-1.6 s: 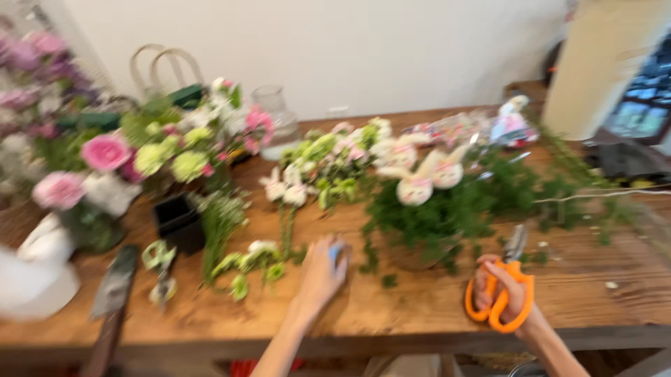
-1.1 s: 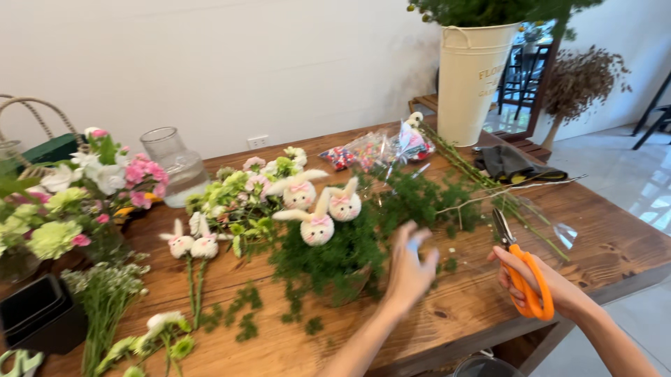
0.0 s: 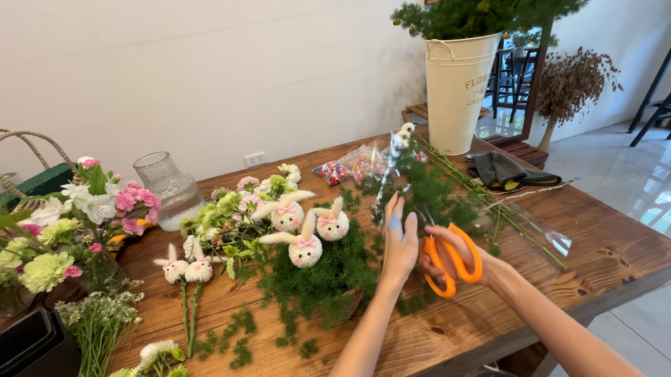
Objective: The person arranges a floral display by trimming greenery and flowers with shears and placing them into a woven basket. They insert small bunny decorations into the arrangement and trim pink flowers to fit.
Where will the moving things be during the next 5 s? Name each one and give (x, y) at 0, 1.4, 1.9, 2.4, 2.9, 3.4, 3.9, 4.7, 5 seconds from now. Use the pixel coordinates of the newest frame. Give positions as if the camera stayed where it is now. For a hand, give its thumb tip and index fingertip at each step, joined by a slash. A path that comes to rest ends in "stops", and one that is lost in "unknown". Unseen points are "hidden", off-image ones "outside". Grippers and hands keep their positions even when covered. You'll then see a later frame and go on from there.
orange-handled shears: (447, 254) (436, 252) (444, 245) (450, 248) (452, 256) (456, 228) (470, 314) (441, 336) (438, 317)
bushy green fern branch: (428, 191) (429, 198) (444, 200) (443, 198) (440, 205) (404, 222) stops
small green fern sprig: hidden hidden hidden hidden hidden (423, 274) (363, 331) (345, 349) (228, 294)
left hand: (414, 218)/(405, 202) (412, 214)/(405, 199) (427, 233)/(421, 216) (406, 213)/(405, 209) (417, 186)/(414, 197) (423, 300)/(422, 301) (352, 370)/(348, 371) outside (232, 325)/(241, 315)
right hand: (423, 226)/(409, 251) (408, 237)/(412, 253) (423, 221)/(418, 243) (433, 216)/(423, 240) (430, 226)/(429, 258) (428, 230)/(440, 241) (437, 325)/(458, 322) (407, 346)/(432, 338) (423, 340)/(438, 310)

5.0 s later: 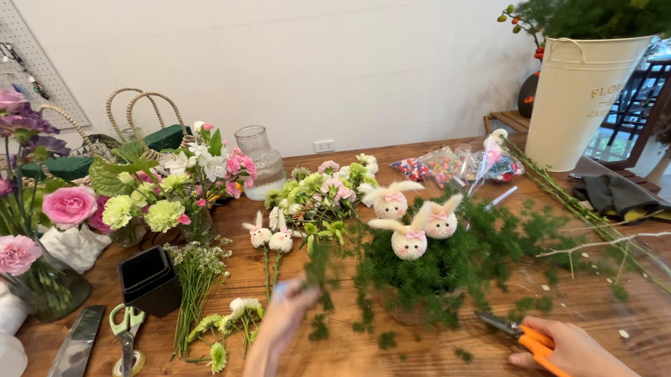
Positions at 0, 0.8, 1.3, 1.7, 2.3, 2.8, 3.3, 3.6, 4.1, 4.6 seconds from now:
orange-handled shears: (527, 340) (521, 339) (524, 338) (526, 338) (525, 337) (527, 340) (530, 339) (539, 338) (561, 216) (619, 218)
small green fern sprig: (320, 267) (356, 242) (356, 243) (358, 249) (359, 247) (358, 246) (358, 236) (369, 234) hidden hidden
left hand: (324, 296)/(332, 290) (398, 222)/(423, 191) (403, 221)/(431, 195) (405, 209)/(412, 195) (388, 198)/(393, 200) (388, 196)/(409, 194) (407, 200)/(422, 197) (384, 201)/(395, 194) (466, 225)/(477, 207) (556, 286)/(542, 257)
right hand: (509, 360)/(526, 333) (503, 359)/(521, 325) (516, 345)/(526, 344) (519, 350)/(526, 331) (504, 358)/(524, 331) (501, 352)/(525, 344) (502, 351)/(524, 339) (510, 350)/(536, 341) (534, 222)/(540, 210) (585, 217)/(599, 204)

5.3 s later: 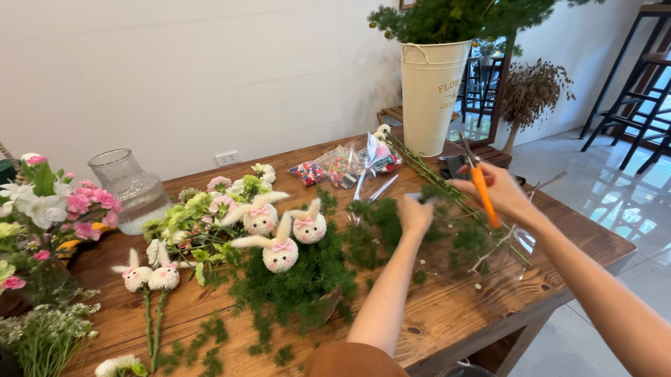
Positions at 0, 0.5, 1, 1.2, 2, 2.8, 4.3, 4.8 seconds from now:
orange-handled shears: (479, 183) (514, 254) (484, 224) (484, 218) (482, 221) (511, 289) (471, 287) (473, 294)
pale woody fern branch: (493, 236) (495, 243) (476, 242) (466, 243) (450, 253) (472, 282) (445, 285) (445, 285)
small green fern sprig: hidden hidden hidden hidden hidden (433, 305) (409, 305) (413, 313)
left hand: (447, 194)/(429, 192) (416, 188)/(405, 208) (414, 192)/(394, 188) (420, 194)/(399, 187) (416, 167)/(412, 168) (436, 275)/(412, 269) (398, 313)/(392, 291) (403, 308)/(396, 290)
right hand: (448, 187)/(454, 179) (510, 251)/(525, 255) (482, 235)/(481, 208) (472, 235)/(472, 205) (459, 210)/(458, 217) (481, 305)/(493, 297) (448, 305)/(448, 279) (471, 306)/(457, 299)

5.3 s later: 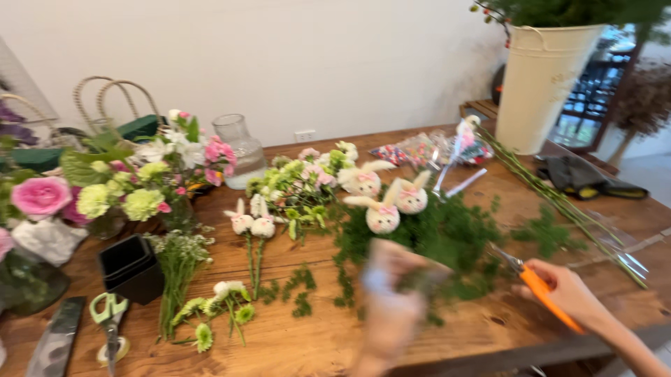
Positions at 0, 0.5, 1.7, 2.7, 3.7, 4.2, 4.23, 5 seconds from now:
orange-handled shears: (535, 285) (509, 291) (506, 279) (478, 280) (474, 275) (472, 270) (472, 270) (453, 253)
small green fern sprig: (446, 285) (325, 194) (331, 197) (326, 173) (333, 195) (341, 204) stops
left hand: (440, 268)/(411, 264) (323, 172)/(303, 173) (352, 206)/(338, 182) (342, 196)/(332, 174) (345, 203)/(339, 183) (351, 214)/(351, 192) (350, 216)/(351, 194) (350, 212)/(343, 197)
right hand: (509, 292)/(517, 282) (498, 301)/(508, 283) (480, 279)/(489, 273) (456, 271)/(466, 272) (451, 267)/(459, 264) (449, 265)/(460, 260) (449, 264)/(461, 260) (440, 248)/(443, 245)

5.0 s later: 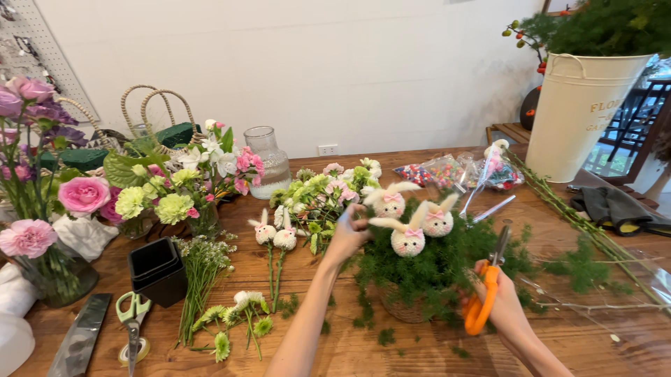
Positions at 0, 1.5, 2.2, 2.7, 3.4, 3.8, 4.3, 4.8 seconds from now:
orange-handled shears: (488, 285) (667, 342) (647, 340) (646, 313) (624, 308) (624, 322) (638, 302) (651, 279)
small feathery fern tuft: (582, 267) (582, 267) (592, 265) (573, 276) (564, 273) (565, 278) (542, 283) (567, 294)
left hand: (379, 233)/(373, 218) (633, 299)/(624, 282) (612, 286)/(618, 284) (582, 306)/(595, 308) (584, 305)/(566, 306) (588, 295)/(570, 295) (557, 306)/(549, 304) (553, 327)/(555, 322)
right hand: (473, 278)/(477, 275) (644, 344)/(662, 328) (651, 345)/(649, 322) (608, 301)/(612, 312) (581, 309)/(591, 295) (575, 319)/(586, 303) (594, 288)/(607, 276) (621, 246)/(616, 249)

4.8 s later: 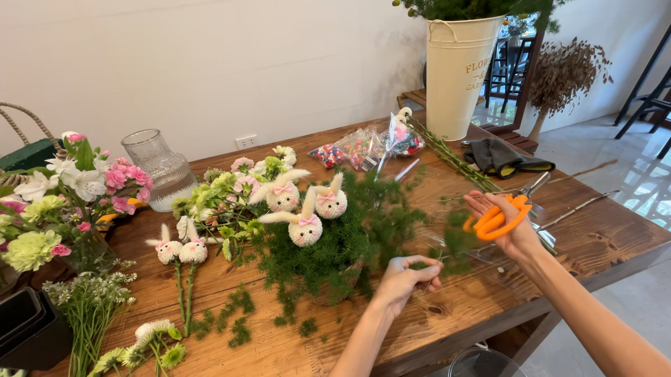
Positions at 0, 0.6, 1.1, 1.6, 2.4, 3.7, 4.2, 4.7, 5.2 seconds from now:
orange-handled shears: (506, 213) (508, 228) (506, 238) (531, 241) (527, 237) (455, 261) (448, 260) stops
bushy green fern branch: (388, 215) (399, 192) (390, 213) stops
small feathery fern tuft: (457, 239) (461, 202) (465, 173) (445, 178) (447, 211) (167, 171) (254, 210) stops
left hand: (444, 272)/(446, 266) (443, 244)/(436, 222) (496, 187)/(480, 187) (476, 187)/(476, 194) (452, 231)/(454, 238) (209, 196)/(213, 188) (260, 217)/(266, 202) (265, 218)/(262, 201) (265, 217)/(272, 198)
right hand: (483, 189)/(480, 193) (492, 206)/(479, 207) (482, 215)/(488, 218) (498, 246)/(527, 231) (497, 240)/(508, 232) (434, 270)/(441, 263) (435, 272)/(440, 256) (426, 270)/(437, 258) (424, 268)/(436, 259)

